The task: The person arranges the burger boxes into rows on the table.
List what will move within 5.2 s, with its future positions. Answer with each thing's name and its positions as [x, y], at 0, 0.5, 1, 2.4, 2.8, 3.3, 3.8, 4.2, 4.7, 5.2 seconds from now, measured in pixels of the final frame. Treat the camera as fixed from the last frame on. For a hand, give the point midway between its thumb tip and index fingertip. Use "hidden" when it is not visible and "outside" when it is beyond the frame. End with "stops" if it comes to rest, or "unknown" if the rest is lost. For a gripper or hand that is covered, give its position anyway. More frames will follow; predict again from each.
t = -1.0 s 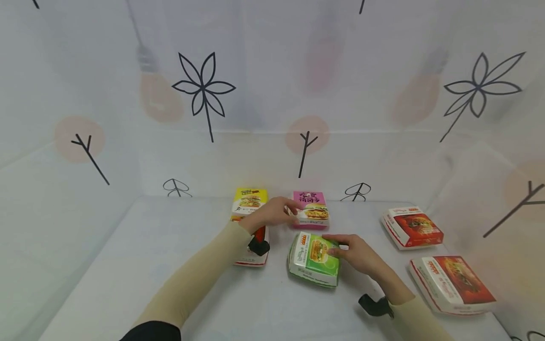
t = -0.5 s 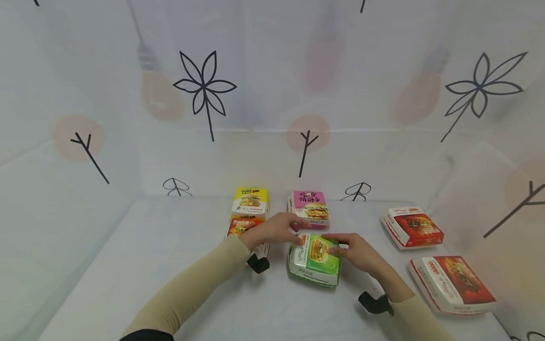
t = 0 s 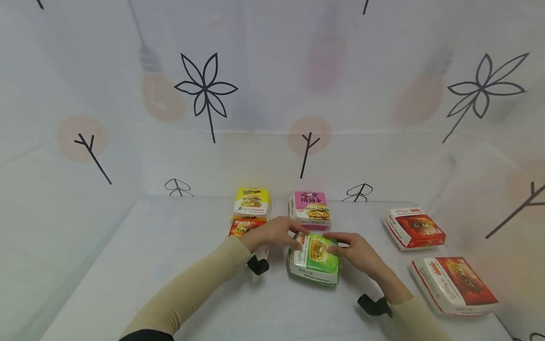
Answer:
left hand: [314, 242] [313, 242] [312, 246] [312, 244] [313, 248] [314, 252] [315, 254] [315, 255] [319, 262] [319, 258]
right hand: [333, 244] [342, 252] [340, 261] [343, 259] [350, 255] [348, 252] [345, 258] [340, 264] [332, 264] [330, 261]

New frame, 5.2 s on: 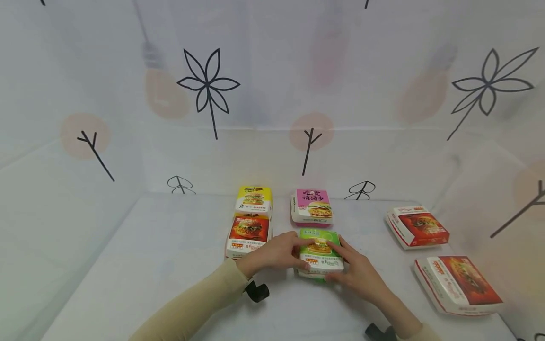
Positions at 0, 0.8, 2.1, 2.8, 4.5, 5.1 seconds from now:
red and white burger box: [417, 226] [417, 226] [417, 226] [417, 226] [406, 223] [385, 220]
left hand: [321, 256] [319, 254] [313, 246] [316, 250] [315, 252] [332, 235]
right hand: [332, 259] [330, 255] [336, 249] [423, 203] [429, 221] [408, 217]

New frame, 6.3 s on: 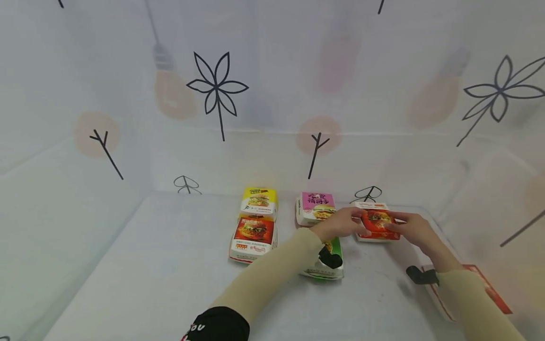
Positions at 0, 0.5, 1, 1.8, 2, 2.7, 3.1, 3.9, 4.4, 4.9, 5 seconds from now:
red and white burger box: [376, 222] [376, 222] [375, 222] [373, 222] [372, 223] [371, 224] [371, 222] [372, 220] [369, 218] [366, 215] [366, 214]
right hand: [399, 221] [396, 217] [397, 218] [406, 223] [402, 223] [396, 226] [395, 227] [394, 225] [388, 223] stops

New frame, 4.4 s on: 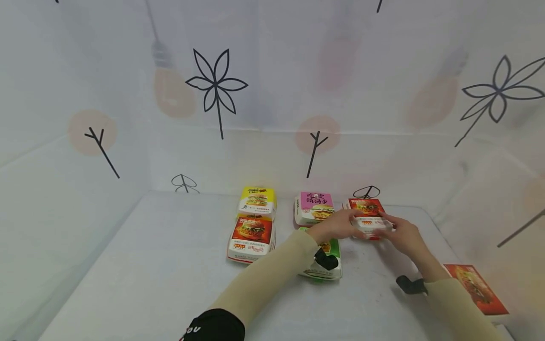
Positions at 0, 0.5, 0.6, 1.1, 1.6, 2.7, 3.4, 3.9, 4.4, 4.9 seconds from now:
red and white burger box: [463, 292] [463, 292] [463, 292] [463, 292] [463, 292] [432, 284] [393, 268] [386, 267] stops
left hand: [376, 226] [375, 227] [375, 226] [373, 225] [374, 227] [373, 227] [374, 225] [380, 247] stops
right hand: [386, 223] [383, 221] [383, 221] [391, 221] [427, 230] [433, 256] [396, 243] [388, 242] [390, 247] [398, 249]

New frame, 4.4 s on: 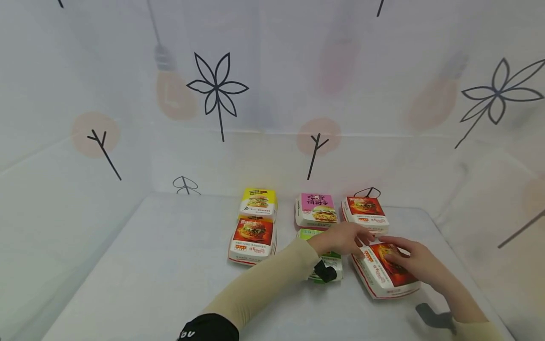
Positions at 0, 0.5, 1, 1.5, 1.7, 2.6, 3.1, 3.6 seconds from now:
right hand: [390, 248] [398, 250] [400, 258] [402, 268] [404, 267] [420, 269] [413, 276] unknown

